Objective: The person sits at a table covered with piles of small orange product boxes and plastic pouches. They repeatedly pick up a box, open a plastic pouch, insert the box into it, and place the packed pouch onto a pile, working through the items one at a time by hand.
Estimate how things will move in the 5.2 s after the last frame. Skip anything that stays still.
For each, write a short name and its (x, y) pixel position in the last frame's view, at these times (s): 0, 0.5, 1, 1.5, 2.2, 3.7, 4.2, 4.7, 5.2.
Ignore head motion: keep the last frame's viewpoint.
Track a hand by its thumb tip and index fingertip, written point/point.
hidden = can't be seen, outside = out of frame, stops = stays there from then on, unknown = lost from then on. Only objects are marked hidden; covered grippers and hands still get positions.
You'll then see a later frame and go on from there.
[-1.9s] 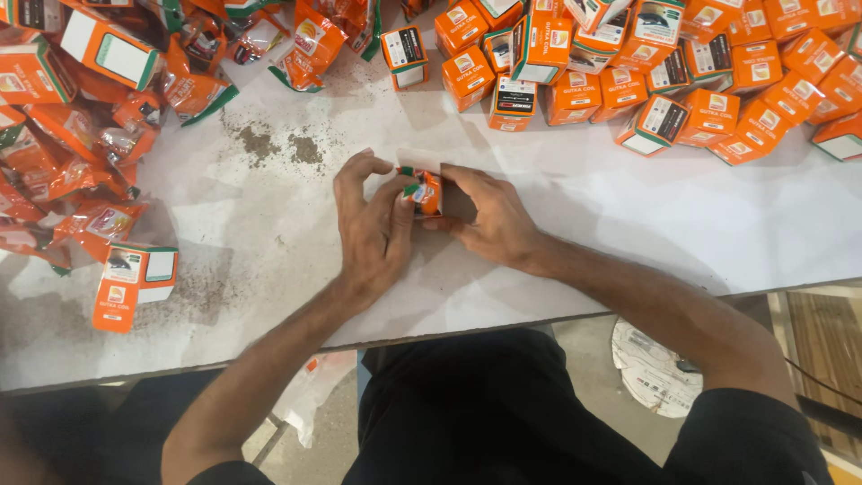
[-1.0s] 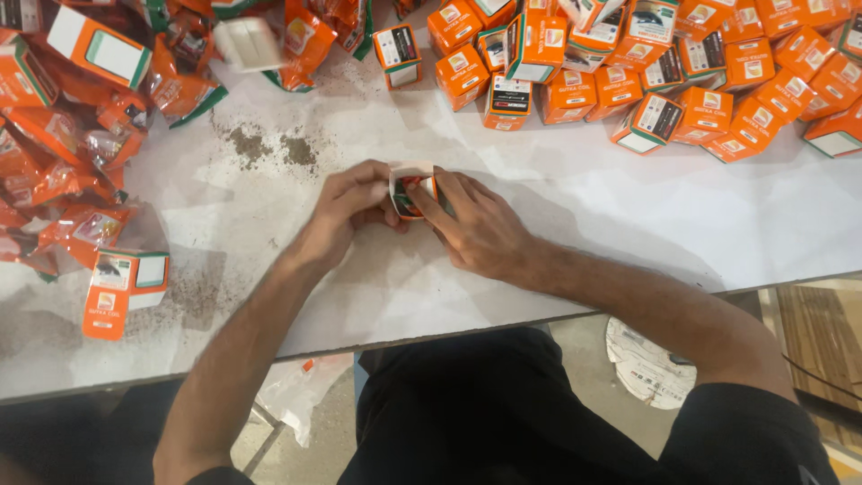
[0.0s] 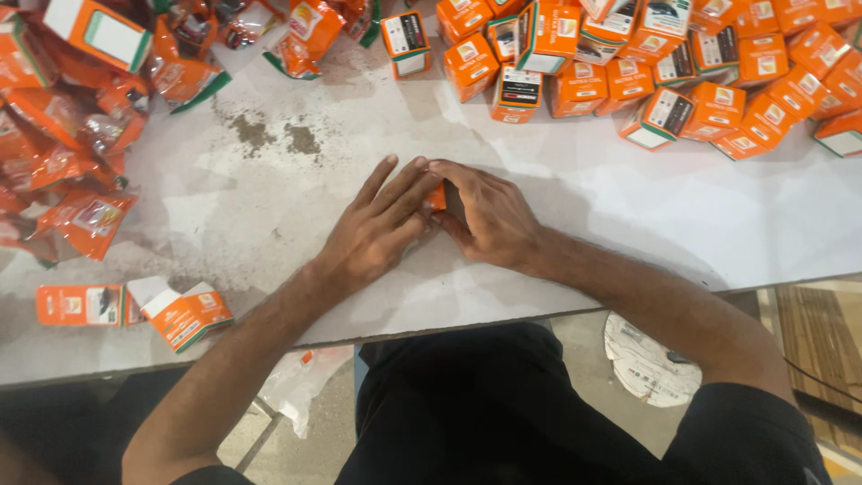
orange product box: (434, 197) (581, 29) (489, 132) stops
orange product box: (186, 313) (232, 288) (423, 176) (442, 198) (411, 180) (432, 185) (475, 59) hidden hidden
orange product box: hidden hidden hidden hidden (184, 261) (184, 261) (184, 261) (392, 173) (410, 175)
orange plastic pouch: (306, 35) (306, 35) (309, 27) (418, 208) (408, 178) hidden hidden hidden hidden
orange plastic pouch: (186, 73) (186, 73) (186, 73) (186, 73) (186, 73) (186, 73) (186, 73) (186, 73) (259, 104)
left hand: (425, 226)/(422, 217) (261, 270)/(210, 242) (325, 56)/outside (417, 226)/(415, 215) (412, 181)/(415, 169) (414, 211)/(422, 182) (236, 230)/(147, 211) (387, 170)/(351, 108) (279, 127)/(235, 70)
right hand: (439, 220)/(438, 170) (417, 230)/(412, 165) (423, 213)/(427, 150) (429, 230)/(423, 178) (422, 214)/(436, 158) (423, 210)/(444, 160) (473, 109)/(487, 65) (401, 214)/(403, 139) (414, 214)/(420, 158)

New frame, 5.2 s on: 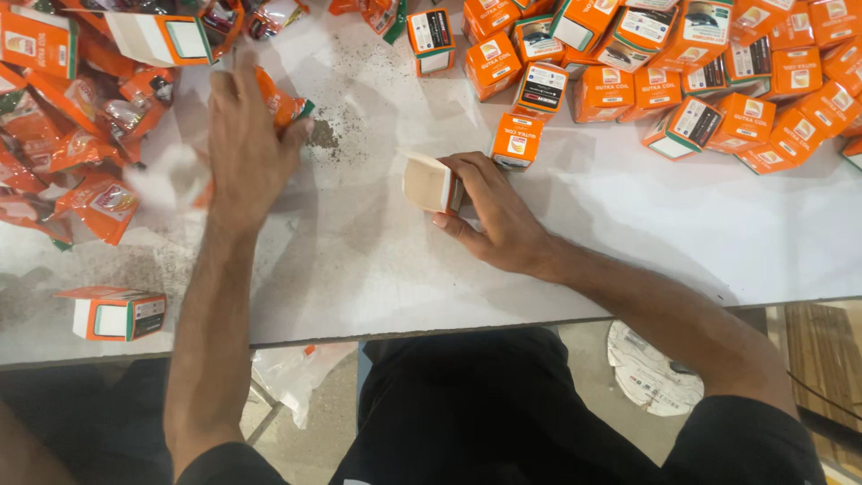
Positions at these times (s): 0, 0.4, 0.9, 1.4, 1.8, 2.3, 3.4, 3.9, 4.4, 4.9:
orange product box: (162, 38) (162, 38) (162, 38) (162, 38) (162, 38) (162, 38) (435, 161) (443, 173) (446, 183) (436, 183)
orange plastic pouch: (280, 102) (397, 215) (451, 195) (434, 188) (434, 194) hidden hidden hidden hidden hidden
orange plastic pouch: (373, 13) (373, 13) (373, 13) (373, 13) (373, 13) (373, 13) (373, 13) (392, 78) (436, 195) (433, 187)
left hand: (299, 126)/(257, 67) (389, 215)/(391, 193) (441, 203)/(438, 185) (429, 174)/(421, 178) (421, 179)/(438, 170) (436, 216)/(438, 187) (423, 142)/(429, 123) (379, 94)/(385, 44) (425, 222)/(433, 208) (429, 185)/(425, 166)
right hand: (434, 222)/(443, 164) (442, 223)/(449, 173) (450, 224)/(455, 172) (445, 223)/(449, 167) (448, 220)/(438, 188) (450, 216)/(463, 184) (436, 186)/(446, 119) (439, 209)/(446, 141) (447, 214)/(443, 162) (441, 215)/(445, 157)

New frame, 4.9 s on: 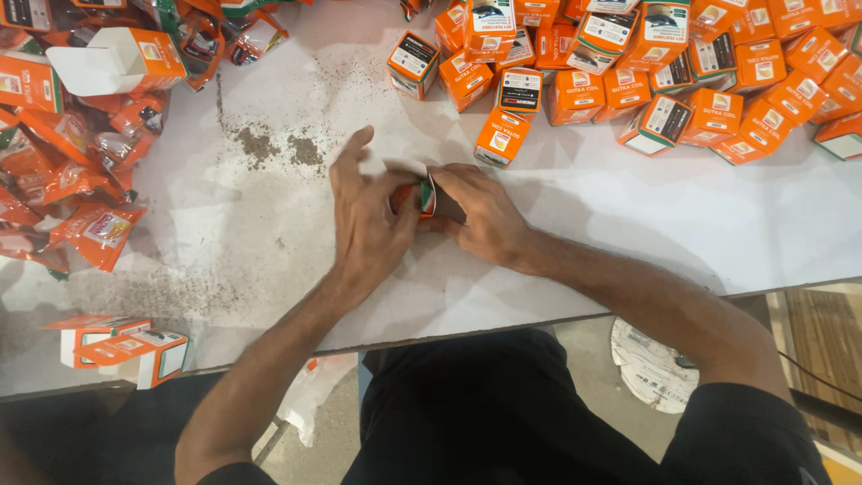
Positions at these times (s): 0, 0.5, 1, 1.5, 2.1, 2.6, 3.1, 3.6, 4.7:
orange product box: (418, 194) (406, 189) (414, 196) (421, 197) (545, 27) (528, 38) stops
orange product box: (119, 62) (119, 62) (119, 62) (119, 62) (157, 21) (405, 170) (422, 182) (420, 185) (406, 188)
orange plastic pouch: (256, 38) (256, 38) (256, 38) (256, 38) (256, 38) (261, 27) (351, 149) (422, 195) (406, 194)
left hand: (412, 196)/(406, 178) (403, 200)/(400, 185) (398, 195)/(408, 169) (423, 238)/(413, 215) (189, 23)/outside (271, 42)/outside (353, 167)/(343, 144) (419, 209)/(422, 181) (410, 191)/(413, 168)
right hand: (427, 225)/(427, 168) (430, 224)/(415, 179) (433, 223)/(429, 196) (437, 224)/(436, 177) (427, 164)/(442, 105) (410, 205)/(418, 145) (424, 222)/(434, 172) (439, 218)/(425, 171) (425, 225)/(422, 201)

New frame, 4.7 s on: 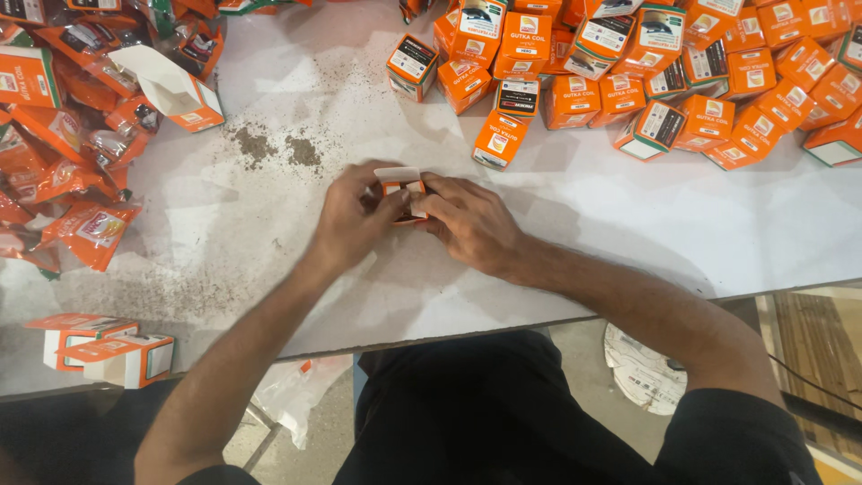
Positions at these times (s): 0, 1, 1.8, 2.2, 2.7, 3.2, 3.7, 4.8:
orange product box: (498, 140) (498, 140) (498, 140) (498, 140) (498, 140) (498, 140) (498, 140) (526, 135)
orange product box: (401, 194) (468, 79) hidden hidden hidden hidden hidden hidden
orange product box: (171, 89) (171, 89) (400, 186) (433, 206) (413, 201) (405, 196) (415, 203) hidden
orange plastic pouch: (197, 44) (197, 44) (309, 107) (418, 218) (414, 204) (401, 203) hidden hidden
orange box with black label: (411, 66) (411, 66) (411, 66) (411, 66) (411, 66) (411, 66) (411, 66) (477, 67)
orange product box: (463, 84) (463, 84) (463, 84) (463, 84) (463, 84) (463, 84) (463, 84) (500, 92)
orange box with black label: (517, 97) (517, 97) (517, 97) (517, 97) (517, 97) (517, 97) (517, 97) (551, 95)
left hand: (405, 195)/(409, 172) (242, 148)/(191, 115) (295, 125)/(288, 101) (413, 228)/(392, 238) (406, 193)/(381, 166) (406, 221)/(410, 196) (407, 217)/(418, 187) (533, 77)/(467, 10)
right hand: (420, 229)/(418, 205) (469, 118)/(507, 67) (414, 219)/(414, 171) (425, 233)/(424, 184) (424, 235)/(424, 183) (432, 226)/(413, 188) (426, 228)/(431, 203) (506, 184)/(499, 147)

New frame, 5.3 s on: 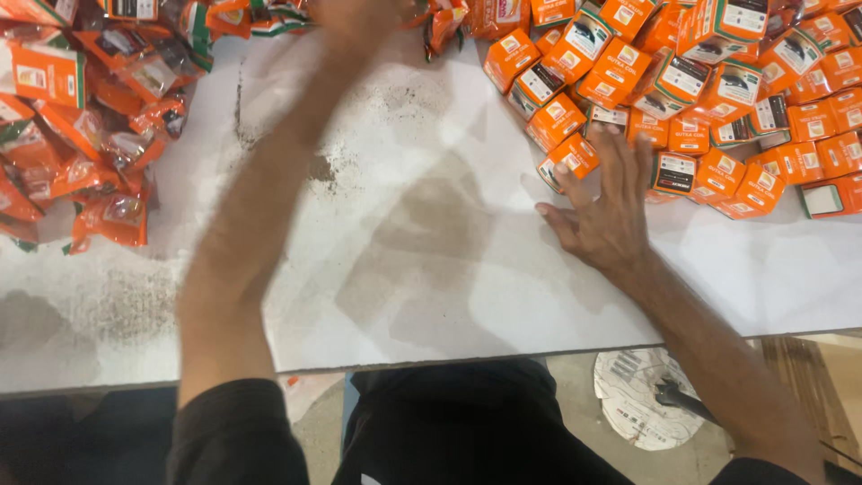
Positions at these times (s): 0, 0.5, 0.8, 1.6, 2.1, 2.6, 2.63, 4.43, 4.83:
orange product box: hidden hidden (482, 179) (456, 216) (456, 220) (434, 210) (436, 211) hidden hidden
orange product box: hidden hidden hidden hidden hidden hidden hidden (398, 6) (471, 183)
orange plastic pouch: hidden hidden (440, 28) (441, 237) (453, 213) (429, 214) (429, 213) hidden hidden
right hand: (537, 203)/(558, 162) (483, 210)/(507, 170) (473, 204)/(502, 141) (454, 244)/(459, 197) (449, 250)/(454, 198) (451, 247)/(449, 206) (451, 246)/(449, 208) (479, 205)/(509, 132) (463, 210)/(484, 160)

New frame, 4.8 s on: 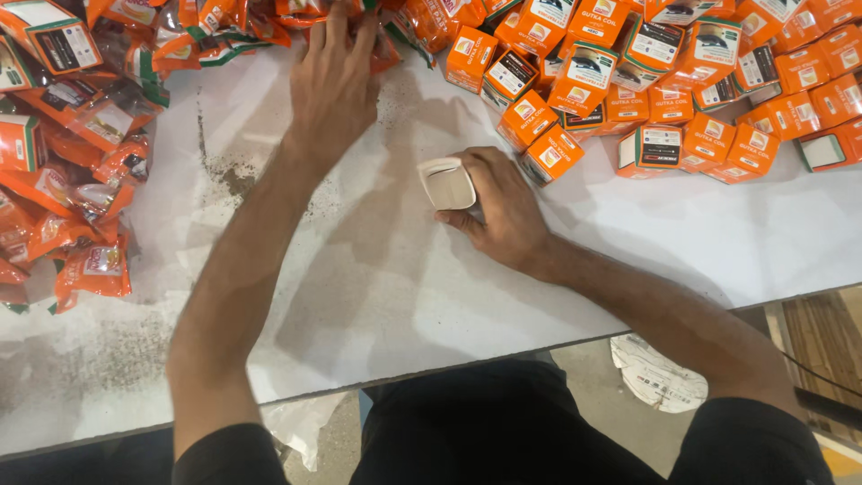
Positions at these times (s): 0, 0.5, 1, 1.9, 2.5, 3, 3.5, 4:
orange product box: (448, 185) (453, 203) (441, 203) (441, 207) (444, 188) (540, 91) stops
orange product box: hidden hidden hidden hidden outside (224, 63) (440, 200) (453, 210)
orange plastic pouch: (366, 47) (403, 202) (442, 207) hidden hidden hidden hidden hidden
orange plastic pouch: hidden (376, 19) (376, 19) (376, 19) (376, 19) (376, 19) (397, 25) (441, 222)
left hand: (368, 88)/(374, 37) (399, 219)/(399, 212) (437, 207)/(429, 191) (450, 237)/(445, 198) (397, 210)/(403, 179) (232, 92)/(184, 34) (377, 40)/(397, 7) (431, 255)/(432, 241)
right hand: (442, 216)/(455, 163) (447, 240)/(460, 187) (450, 238)/(449, 182) (453, 230)/(459, 202) (447, 201)/(439, 173) (436, 228)/(445, 149) (442, 235)/(445, 164) (448, 243)/(453, 188)

